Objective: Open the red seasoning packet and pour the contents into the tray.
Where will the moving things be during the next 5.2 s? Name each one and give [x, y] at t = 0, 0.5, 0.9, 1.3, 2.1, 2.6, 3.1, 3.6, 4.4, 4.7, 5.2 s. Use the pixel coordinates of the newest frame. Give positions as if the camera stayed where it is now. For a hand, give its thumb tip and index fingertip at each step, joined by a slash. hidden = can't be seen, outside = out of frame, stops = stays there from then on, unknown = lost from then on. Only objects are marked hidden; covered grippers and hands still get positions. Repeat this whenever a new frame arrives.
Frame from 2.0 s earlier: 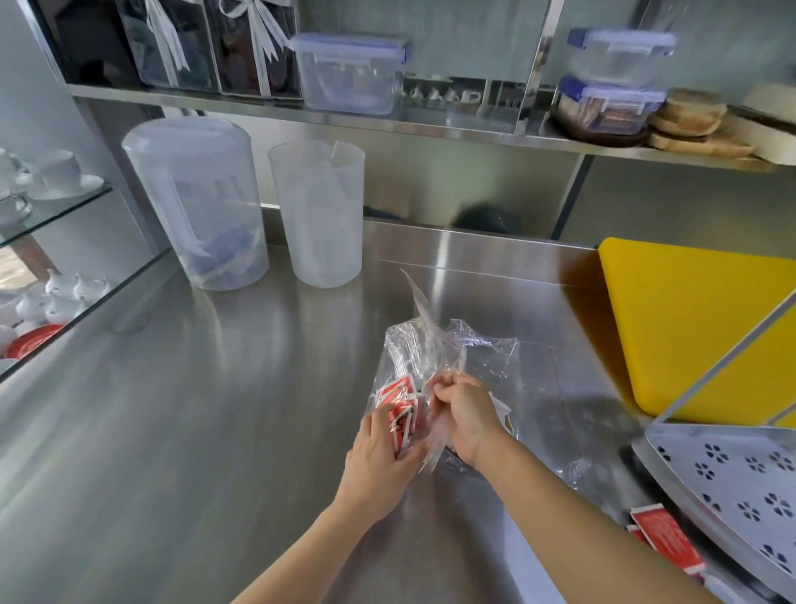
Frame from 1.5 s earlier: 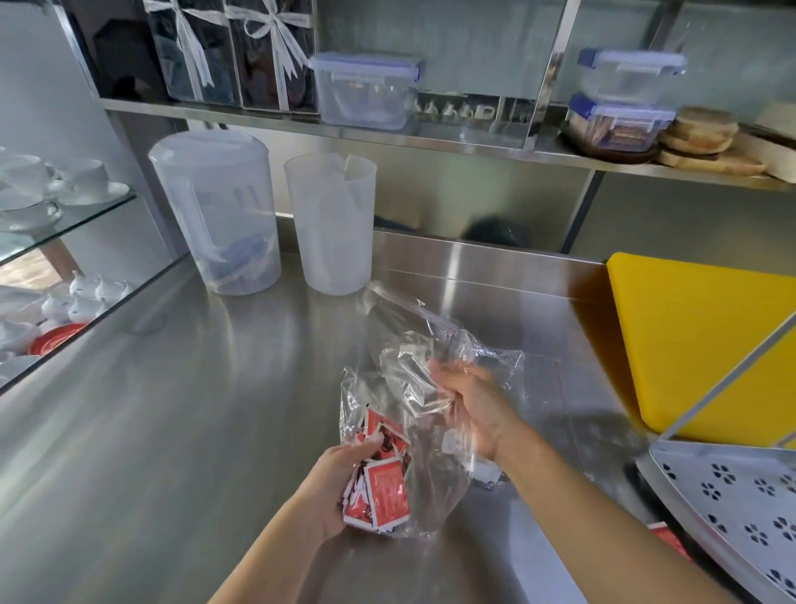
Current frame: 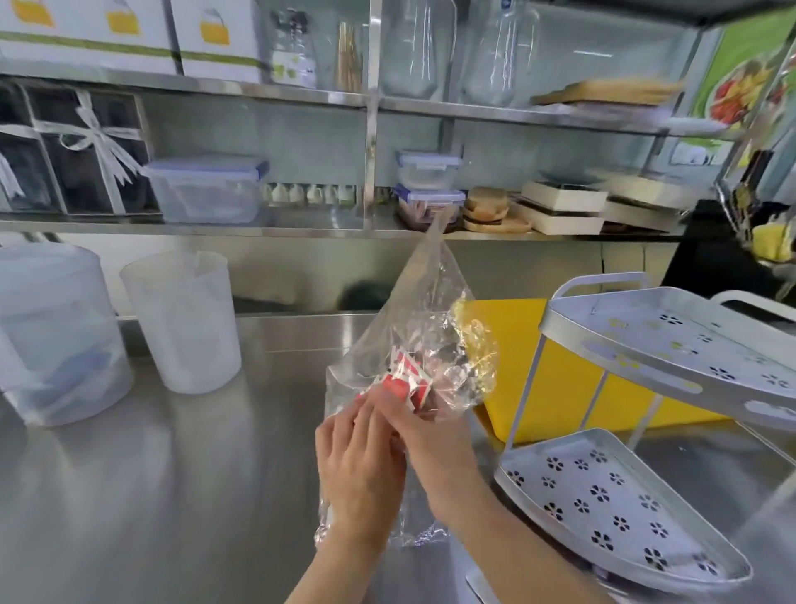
clear plastic bag for red sachets: [417, 355] [438, 371] [438, 332] [543, 268] [767, 242] [781, 240] [756, 241] outside [766, 319] [746, 316] [734, 305]
bunch of red seasoning sachets: [405, 380] [453, 428] [471, 410] [609, 343] outside outside outside outside outside outside outside
left hand: [386, 411]/[383, 393] [331, 360]/[367, 368] [347, 330]/[355, 318] [405, 219]/[417, 223] [601, 179]/[613, 178] [573, 128]/[616, 204] [621, 183]/[624, 162] [776, 212]/[718, 130] [750, 280]/[768, 135] [736, 247]/[723, 242] [786, 195]/[795, 202]
right hand: [374, 391]/[375, 391] [511, 354]/[485, 350] [525, 354]/[532, 348] [668, 258]/[679, 259] outside outside outside outside [729, 247]/[718, 247] [755, 237]/[767, 227] [760, 363]/[783, 351]

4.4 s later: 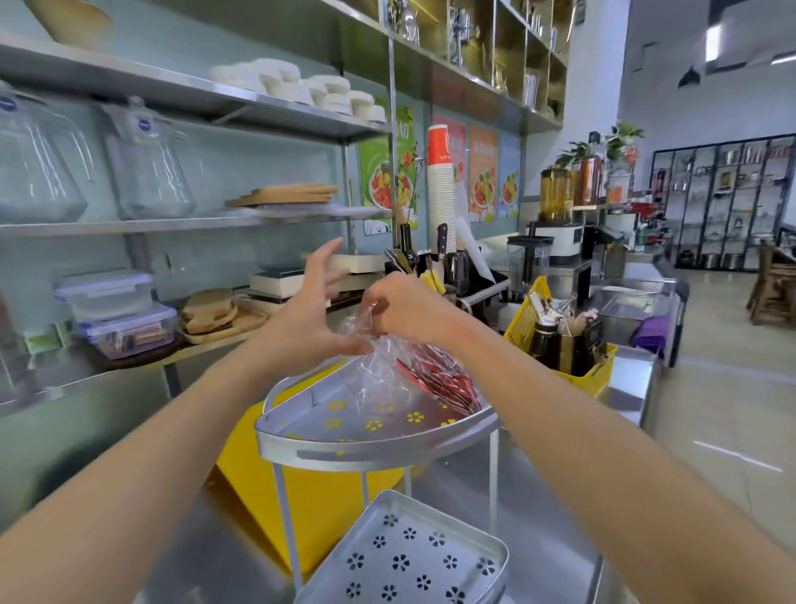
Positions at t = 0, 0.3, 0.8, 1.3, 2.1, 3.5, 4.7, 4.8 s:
clear plastic bag for red sachets: [410, 374] [402, 374] [400, 365] [416, 338] [374, 315] [388, 284] [248, 249] [184, 289]
bunch of red seasoning sachets: [440, 377] [439, 382] [426, 370] [438, 327] [417, 356] [423, 356] [402, 385] [402, 385]
left hand: [383, 352]/[351, 241] [376, 321]/[368, 319] [388, 276]/[395, 279] [355, 272]/[351, 268] [298, 237]/[299, 239] [331, 296]/[331, 296] [107, 211]/[101, 235] [34, 252]/[30, 280]
right hand: [371, 324]/[367, 324] [377, 315]/[384, 303] [425, 405]/[440, 382] [487, 317]/[485, 315] [457, 197]/[464, 211] [460, 275]/[458, 283] [358, 193]/[372, 200] [314, 225]/[330, 233]

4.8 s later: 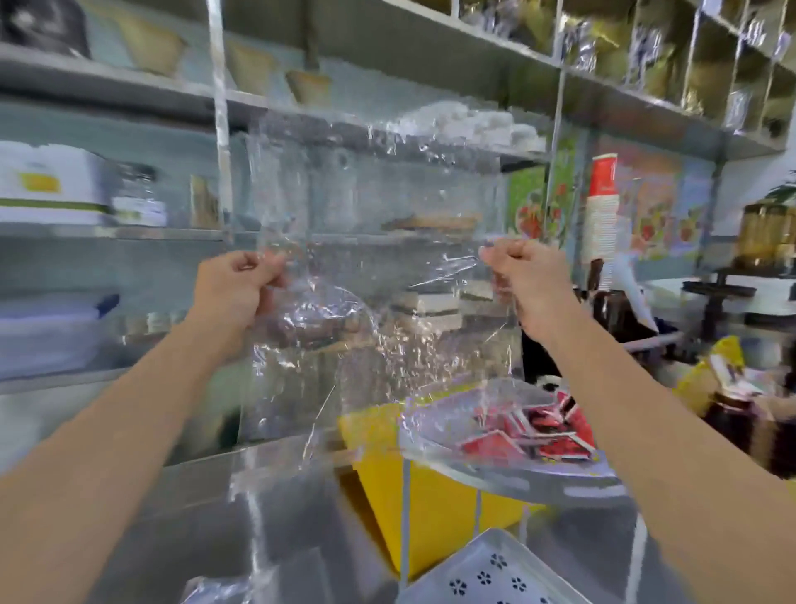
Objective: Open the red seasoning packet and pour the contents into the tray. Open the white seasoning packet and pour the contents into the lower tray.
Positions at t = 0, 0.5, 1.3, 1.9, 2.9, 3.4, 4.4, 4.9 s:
clear plastic bag for red sachets: [379, 293] outside outside outside stops
clear plastic bag for white sachets: [224, 592] [224, 592] [224, 592] [224, 592] outside outside outside [173, 585]
left hand: [283, 253]/[280, 272] [3, 564]/outside outside outside outside outside outside [177, 559]/[196, 571]
right hand: [476, 251]/[491, 259] [261, 490]/[276, 501] outside outside outside outside outside [232, 593]/[231, 553]

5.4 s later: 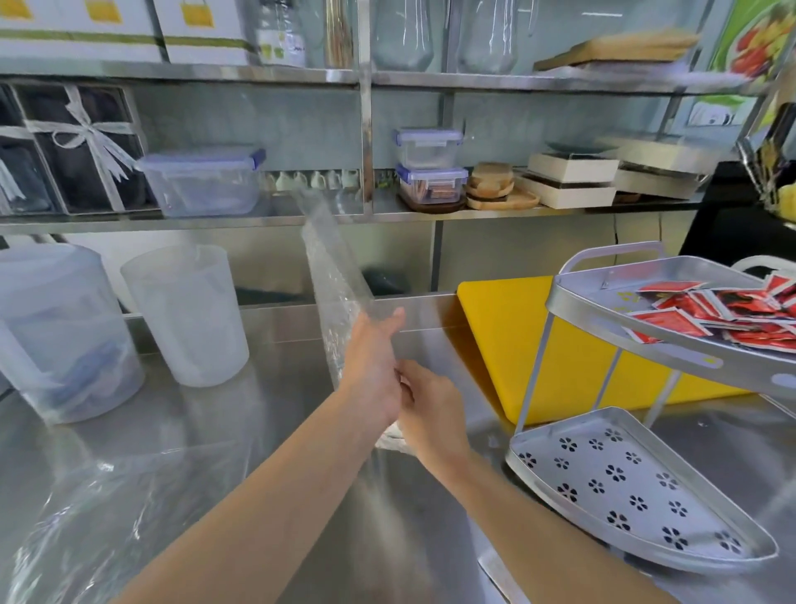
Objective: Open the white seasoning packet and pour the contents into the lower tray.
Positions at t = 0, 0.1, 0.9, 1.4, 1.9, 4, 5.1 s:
clear plastic bag for white sachets: [351, 311] [354, 300] [403, 331] [406, 308] [512, 144] [661, 435] [642, 461]
bunch of white and brown sachets: [393, 436] [398, 419] [439, 407] [428, 376] [574, 254] [706, 495] [704, 504]
left hand: [403, 311]/[392, 309] [418, 297]/[396, 301] [481, 323]/[442, 262] [462, 227]/[450, 257] outside/[573, 49] [646, 447]/[719, 411] [640, 417]/[620, 408]
right hand: [387, 376]/[384, 379] [388, 366]/[381, 362] [450, 319]/[429, 305] [495, 321]/[496, 325] [669, 146]/[675, 142] [703, 408]/[694, 403] [655, 422]/[662, 400]

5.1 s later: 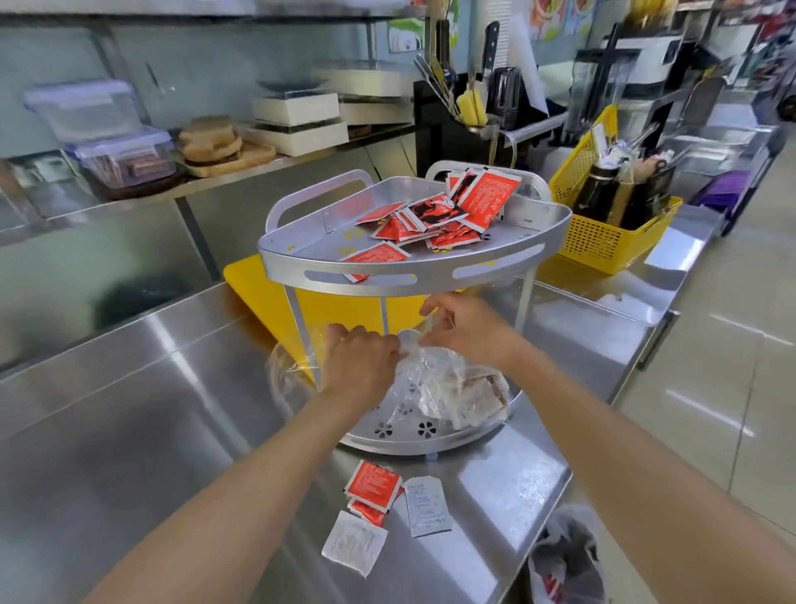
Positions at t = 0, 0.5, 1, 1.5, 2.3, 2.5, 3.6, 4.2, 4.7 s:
clear plastic bag for white sachets: [417, 380] [460, 341] [452, 361] [444, 347] [429, 332] [421, 335] [431, 340] [435, 313] [416, 355]
bunch of white and brown sachets: [464, 392] [494, 360] [492, 383] [479, 368] [452, 363] [435, 372] [424, 388] [438, 410] [438, 410]
left hand: [406, 341]/[393, 339] [416, 311]/[398, 306] [441, 318]/[443, 304] [420, 298]/[414, 310] unknown
right hand: [416, 341]/[416, 318] [497, 305]/[491, 314] [451, 330]/[470, 338] [500, 380]/[504, 375] [499, 277]/[505, 281] [488, 273]/[498, 276] [417, 380]/[434, 306] [461, 305]/[456, 299] [472, 358]/[466, 363]

